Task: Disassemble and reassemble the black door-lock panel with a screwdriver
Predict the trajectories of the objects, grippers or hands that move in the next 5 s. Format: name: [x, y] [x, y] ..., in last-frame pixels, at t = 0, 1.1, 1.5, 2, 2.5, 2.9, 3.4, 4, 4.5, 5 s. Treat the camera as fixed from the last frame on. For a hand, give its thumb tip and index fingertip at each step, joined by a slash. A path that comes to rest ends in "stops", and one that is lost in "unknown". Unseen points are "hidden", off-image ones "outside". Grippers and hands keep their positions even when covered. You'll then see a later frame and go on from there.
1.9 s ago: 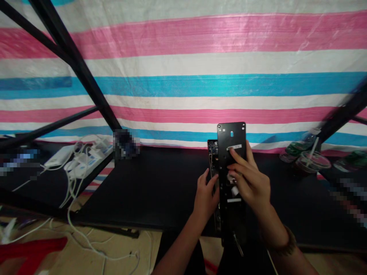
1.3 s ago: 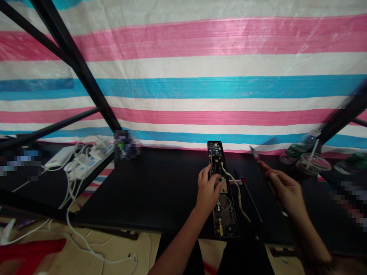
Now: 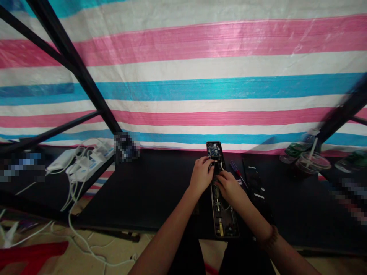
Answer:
white sleeved connector cable: [224, 170] [236, 194] [242, 195] [246, 204] [244, 193] [243, 184] stops
left hand: [212, 166]/[215, 161] [209, 157]/[210, 156] [212, 154]/[210, 155] [212, 156]/[212, 156] [208, 152]/[210, 151] [211, 188]/[207, 177] [216, 201]/[210, 186] stops
right hand: [218, 181]/[213, 179] [219, 162]/[216, 158] [221, 155]/[217, 156] [221, 158]/[216, 156] [238, 158]/[234, 156] [218, 172]/[215, 168] [213, 166]/[211, 167] [225, 176]/[223, 169] [225, 182]/[224, 170] [217, 172]/[215, 168]

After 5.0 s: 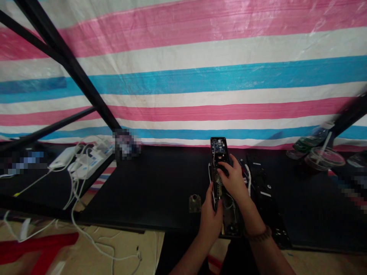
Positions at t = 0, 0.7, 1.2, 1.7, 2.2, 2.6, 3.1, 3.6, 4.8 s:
right hand: [220, 170]/[218, 165] [213, 161]/[212, 162] [210, 163]/[209, 161] [212, 167]/[212, 164] [228, 177]/[231, 165] [229, 184]/[229, 174] [230, 185]/[229, 178] stops

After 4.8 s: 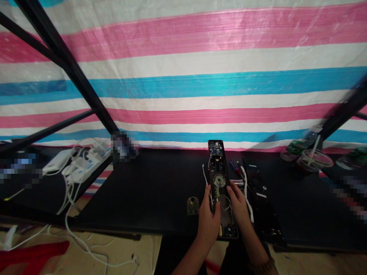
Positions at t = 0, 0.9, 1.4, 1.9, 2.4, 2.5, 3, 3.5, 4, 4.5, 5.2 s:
left hand: [217, 202]/[210, 185] [217, 202]/[211, 186] [214, 199]/[210, 186] [214, 199]/[210, 185] [215, 200]/[211, 186] [216, 201]/[211, 186] [218, 203]/[211, 186] [215, 209]/[210, 186] [213, 217]/[212, 187] [215, 212]/[209, 186] [214, 200]/[210, 185]

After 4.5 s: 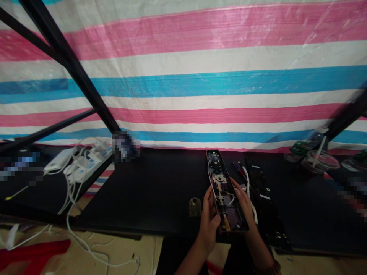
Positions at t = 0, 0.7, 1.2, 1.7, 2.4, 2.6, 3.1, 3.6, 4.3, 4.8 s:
left hand: [218, 214]/[212, 187] [217, 201]/[213, 186] stops
right hand: [235, 190]/[230, 180] [232, 194]/[230, 179] [232, 197]/[230, 179] [231, 187]/[231, 178] [213, 177]/[210, 175] [213, 174]/[211, 175] [212, 168]/[212, 165] [207, 166]/[213, 161] [219, 164]/[217, 165] [216, 166]/[213, 167]

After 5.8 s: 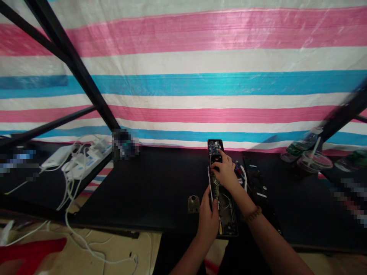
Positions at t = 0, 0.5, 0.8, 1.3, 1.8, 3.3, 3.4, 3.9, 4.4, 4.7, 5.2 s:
left hand: [215, 198]/[212, 186] [216, 199]/[212, 186] [215, 199]/[212, 186] [216, 199]/[216, 187] [217, 200]/[218, 188] [220, 203]/[214, 187] stops
right hand: [213, 169]/[211, 169] [213, 169]/[213, 167] [215, 169]/[211, 163] [215, 158]/[209, 157] [210, 165]/[203, 158] [211, 153]/[209, 155] [211, 154]/[210, 156] [214, 154]/[211, 156] stops

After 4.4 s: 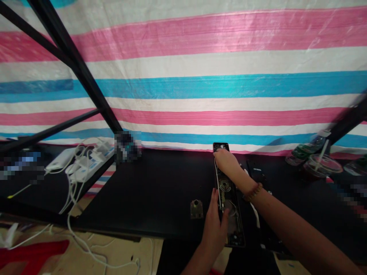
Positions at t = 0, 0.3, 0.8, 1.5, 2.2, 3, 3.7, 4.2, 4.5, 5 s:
white sleeved connector cable: [255, 212] [255, 212] [255, 212] [255, 212] [255, 212] [257, 197] [256, 184] [257, 193] [255, 196] [253, 192]
left hand: [225, 208]/[217, 191] [225, 209]/[218, 191] [226, 209]/[218, 190] [227, 209]/[218, 190] [221, 202]/[219, 189] [219, 200]/[215, 187] [221, 203]/[220, 191] stops
right hand: [217, 157]/[214, 159] [216, 157]/[215, 159] [217, 156]/[215, 159] [217, 157]/[216, 159] [256, 163]/[249, 161] [249, 179]/[250, 176] [237, 152]/[232, 149] [231, 157]/[227, 159] stops

